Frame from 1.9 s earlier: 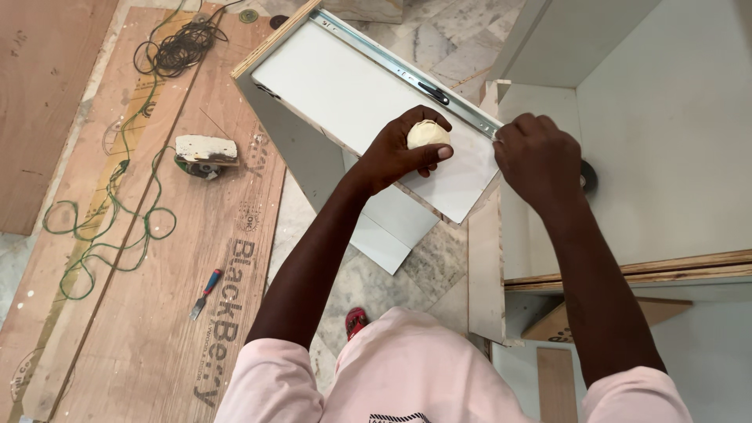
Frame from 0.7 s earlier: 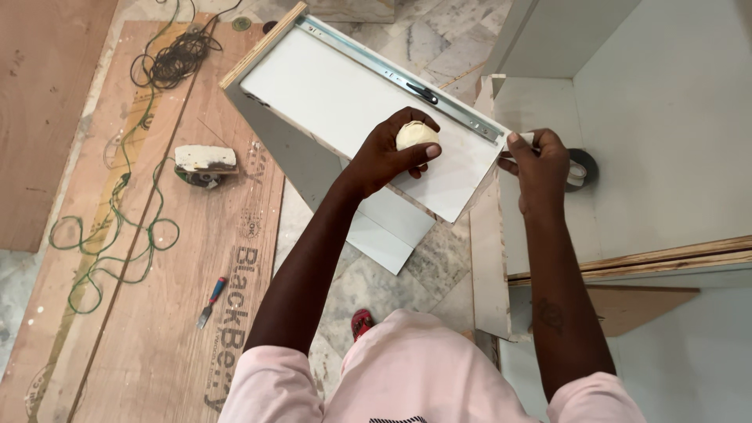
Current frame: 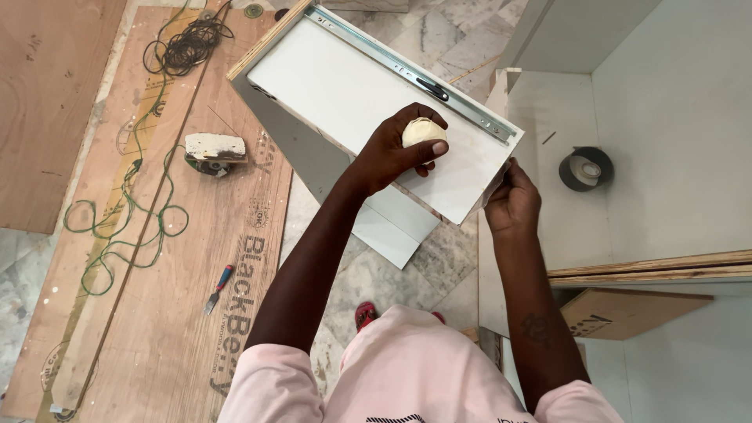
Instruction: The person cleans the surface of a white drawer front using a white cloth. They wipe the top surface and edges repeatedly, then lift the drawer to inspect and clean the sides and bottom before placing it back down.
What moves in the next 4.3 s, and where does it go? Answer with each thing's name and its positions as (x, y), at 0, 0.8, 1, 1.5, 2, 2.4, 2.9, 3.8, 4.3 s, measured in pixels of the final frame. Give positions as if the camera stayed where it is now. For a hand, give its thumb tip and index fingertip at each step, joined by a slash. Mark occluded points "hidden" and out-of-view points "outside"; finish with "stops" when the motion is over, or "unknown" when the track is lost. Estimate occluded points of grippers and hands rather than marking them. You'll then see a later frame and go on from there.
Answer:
cream ball of wadded masking tape: (423, 134) (426, 138) (424, 136) (427, 139) (436, 145) (438, 130) (434, 135) (429, 147) (439, 149)
strip of white masking tape: (495, 188) (396, 223) (439, 240) (515, 295) (605, 131) (445, 149) (445, 150) hidden hidden
left hand: (446, 145)/(442, 129) (449, 148)/(444, 120) (444, 145)/(444, 121) (436, 136)/(445, 122) (436, 153)/(449, 106) (440, 140)/(451, 97) (441, 151)/(454, 106) (437, 154)/(437, 96) (437, 148)/(453, 127)
right hand: (515, 162)/(507, 157) (411, 220)/(404, 217) (448, 234)/(446, 236) (525, 298)/(522, 299) (613, 129)/(617, 129) (433, 159)/(447, 142) (441, 159)/(449, 125) (419, 174)/(435, 116) (422, 172)/(446, 133)

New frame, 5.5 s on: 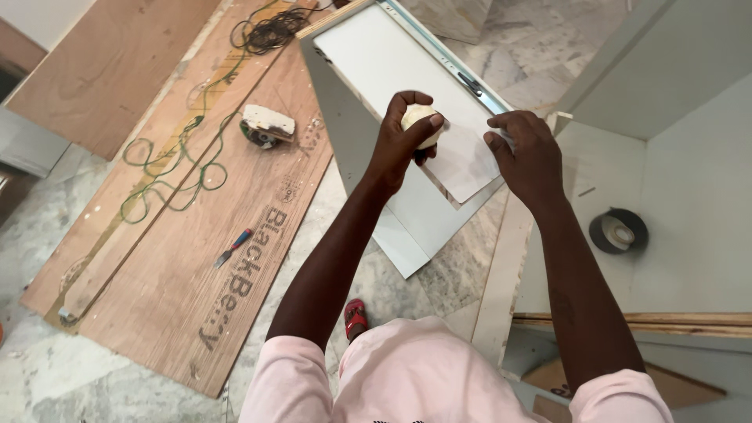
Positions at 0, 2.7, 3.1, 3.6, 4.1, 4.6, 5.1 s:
white drawer with metal slide rail: (382, 118) hidden (412, 145) (417, 131) (423, 102) (423, 134) (428, 132)
cream ball of wadded masking tape: (421, 123) hidden (382, 368) (342, 155) (319, 31) (318, 95) hidden
left hand: (441, 117)/(430, 106) (395, 380)/(419, 367) (345, 390)/(372, 389) (289, 304)/(312, 301) (346, 45)/(331, 36) (338, 109)/(327, 87) (338, 95)/(330, 92)

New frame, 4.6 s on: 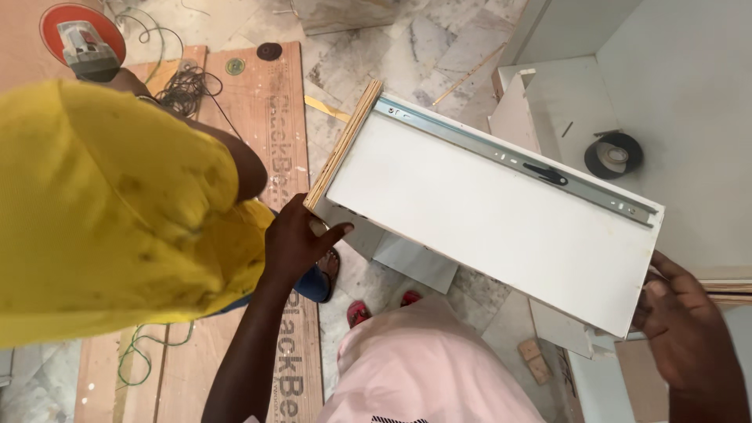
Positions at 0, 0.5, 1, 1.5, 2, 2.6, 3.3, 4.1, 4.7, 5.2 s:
white drawer with metal slide rail: (476, 217) (481, 211) (462, 210) (456, 203) (449, 195) (438, 197) (443, 200) (446, 216) (544, 260) outside
left hand: (351, 231)/(319, 209) (340, 214)/(327, 213) (324, 186)/(313, 183) (326, 176)/(313, 173) (324, 175)/(308, 177) (333, 195)/(309, 181) (335, 189)/(319, 186) (341, 187)/(328, 180) (426, 175)/(434, 155) (537, 254)/(569, 237)
right hand: (657, 281)/(652, 257) (618, 267)/(609, 247) (607, 255)/(593, 236) (596, 241)/(582, 219) (590, 243)/(583, 209) (591, 254)/(584, 223) (589, 267)/(589, 239) (589, 294)/(590, 265) outside outside

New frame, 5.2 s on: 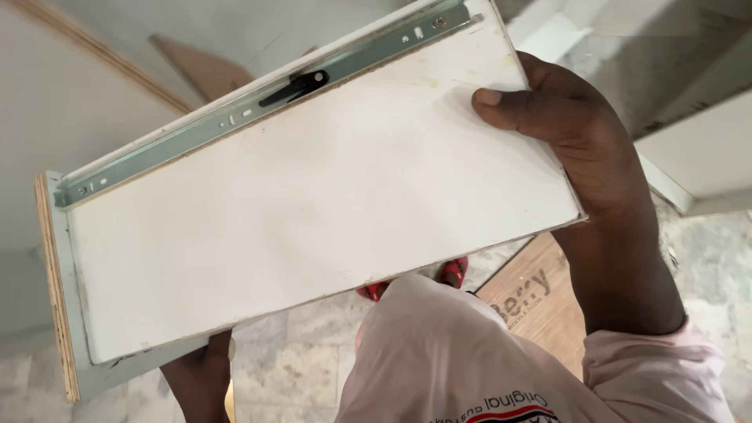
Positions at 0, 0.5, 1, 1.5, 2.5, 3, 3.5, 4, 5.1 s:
white drawer with metal slide rail: (311, 206) (484, 119) (626, 73) (750, 14) outside outside outside outside outside
left hand: (229, 320)/(195, 302) (317, 191)/(298, 168) (418, 126)/(404, 129) (522, 47)/(499, 53) outside outside outside outside outside
right hand: (489, 107)/(453, 63) outside outside outside outside outside outside outside outside

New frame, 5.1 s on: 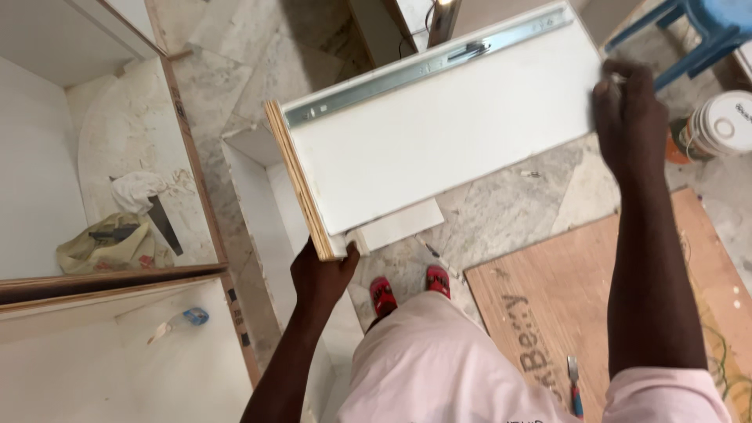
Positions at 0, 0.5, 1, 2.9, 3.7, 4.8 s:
white drawer with metal slide rail: (429, 141) (446, 98) (487, 78) (458, 94) (433, 178) (418, 96)
left hand: (354, 244)/(334, 235) (350, 180)/(331, 197) (369, 137)/(347, 147) (357, 138)/(342, 133) (342, 216)/(316, 196) (330, 122)/(312, 134)
right hand: (606, 86)/(615, 71) (658, 63)/(656, 47) (716, 74)/(697, 92) (663, 107)/(657, 117) (561, 310)/(577, 293) (669, 379)/(735, 335)

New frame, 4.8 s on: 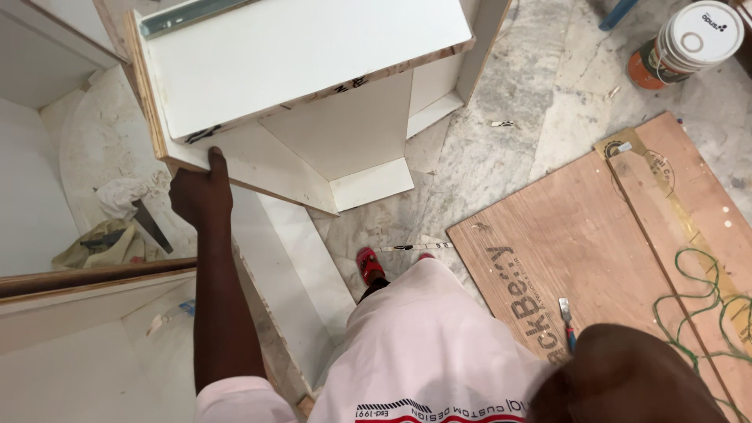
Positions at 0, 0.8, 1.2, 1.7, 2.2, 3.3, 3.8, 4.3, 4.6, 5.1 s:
white drawer with metal slide rail: (300, 94) (328, 120) (326, 112) (332, 110) (336, 110) (479, 130) (479, 130) hidden hidden hidden
cream ball of wadded masking tape: hidden hidden hidden hidden hidden (647, 318) outside outside outside outside
left hand: (217, 150)/(210, 166) (250, 178)/(243, 194) (243, 179)/(233, 195) (256, 176)/(245, 188) (263, 175)/(238, 182) (643, 266)/(681, 231) outside outside outside outside
right hand: (480, 291)/(502, 229) (455, 94)/(474, 68) (443, 78)/(464, 49) (459, 62)/(479, 32) (464, 70)/(494, 33) (624, 302)/(677, 270) outside outside outside outside

